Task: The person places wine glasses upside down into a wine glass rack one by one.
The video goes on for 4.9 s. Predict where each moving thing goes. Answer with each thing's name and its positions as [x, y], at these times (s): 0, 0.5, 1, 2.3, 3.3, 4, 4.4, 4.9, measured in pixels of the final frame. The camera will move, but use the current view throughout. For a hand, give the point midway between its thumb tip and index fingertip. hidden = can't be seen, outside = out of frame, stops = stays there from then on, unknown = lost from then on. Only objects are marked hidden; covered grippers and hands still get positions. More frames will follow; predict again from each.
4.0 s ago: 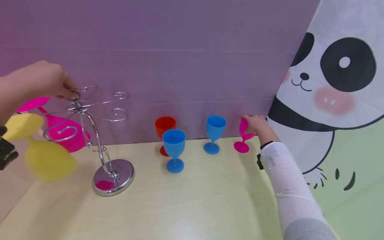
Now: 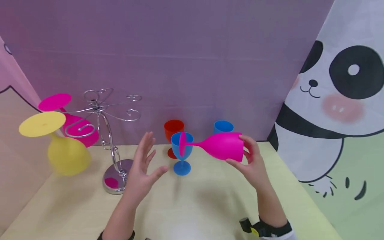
pink plastic wine glass: [216, 145] [206, 152] [194, 158] [184, 168] stops
left hand: [159, 148] [166, 153] [173, 158] [186, 168] [188, 170] stops
right hand: [235, 148] [226, 151] [212, 157] [197, 167] stops

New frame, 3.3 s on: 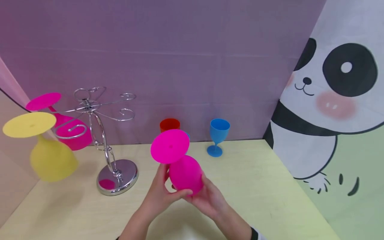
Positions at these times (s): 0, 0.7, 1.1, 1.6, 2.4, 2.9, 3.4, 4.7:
pink plastic wine glass: [181, 167] [182, 166] [181, 166] [181, 167] [175, 164] [156, 157] [137, 149] hidden
left hand: [184, 170] [185, 171] [184, 170] [184, 170] [176, 167] [160, 160] [139, 151] unknown
right hand: [195, 167] [195, 168] [195, 168] [195, 167] [196, 164] [202, 161] [210, 153] unknown

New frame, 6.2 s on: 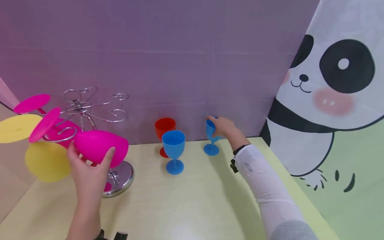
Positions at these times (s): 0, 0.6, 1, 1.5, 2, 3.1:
pink plastic wine glass: [91, 143] [90, 149] [91, 150] [91, 152] [90, 155] hidden
left hand: [94, 143] [94, 147] [96, 150] [97, 153] [93, 157] unknown

